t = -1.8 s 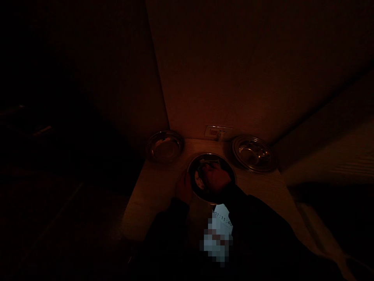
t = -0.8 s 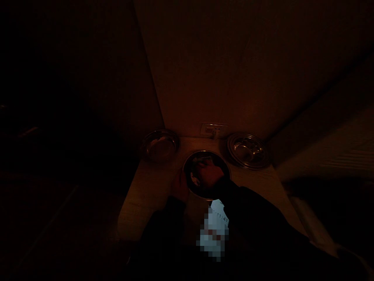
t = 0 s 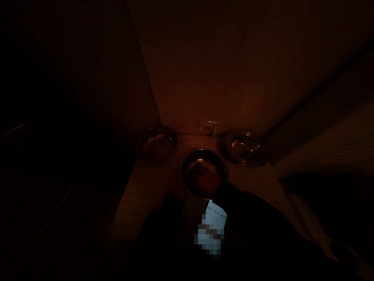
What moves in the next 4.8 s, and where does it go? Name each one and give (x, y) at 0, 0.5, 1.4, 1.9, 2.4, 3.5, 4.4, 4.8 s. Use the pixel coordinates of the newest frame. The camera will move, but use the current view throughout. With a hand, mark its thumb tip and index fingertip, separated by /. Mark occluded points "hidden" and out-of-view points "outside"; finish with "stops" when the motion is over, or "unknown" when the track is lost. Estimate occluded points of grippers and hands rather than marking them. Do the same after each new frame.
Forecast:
dark cleaning cloth: (198, 173) (200, 163) (194, 163) (198, 173) (196, 162) (197, 164) (201, 164) (199, 174)
right hand: (194, 182)/(190, 185) (194, 172)/(192, 169) (192, 171)/(189, 169) (198, 184)/(193, 187) (192, 174)/(189, 171) (198, 170)/(191, 162) (196, 171)/(194, 163) (198, 184)/(189, 182)

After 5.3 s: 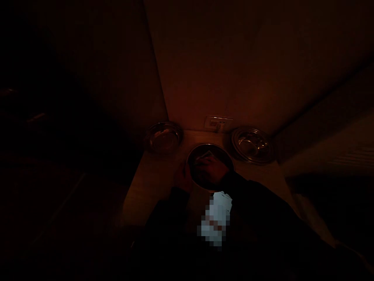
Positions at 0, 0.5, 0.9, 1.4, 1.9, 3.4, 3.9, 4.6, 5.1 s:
dark cleaning cloth: (202, 162) (203, 160) (205, 159) (203, 161) (203, 161) (209, 165) (206, 165) (205, 165) (204, 168)
right hand: (202, 172)/(194, 168) (200, 170)/(194, 162) (200, 172)/(195, 162) (203, 173)/(195, 164) (204, 173)/(195, 165) (207, 169)/(203, 160) (204, 169)/(202, 162) (204, 173)/(199, 167) (203, 175)/(196, 171)

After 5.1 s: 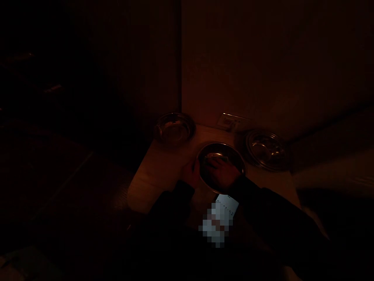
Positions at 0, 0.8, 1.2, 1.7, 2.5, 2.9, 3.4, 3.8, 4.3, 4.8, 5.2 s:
right hand: (211, 172)/(204, 167) (211, 176)/(203, 174) (211, 175)/(203, 173) (210, 173)/(202, 169) (219, 180)/(207, 176) (210, 173)/(201, 167) (210, 168)/(203, 163) (211, 173)/(203, 166) (211, 177)/(203, 172) (211, 174)/(202, 169) (210, 173)/(202, 168)

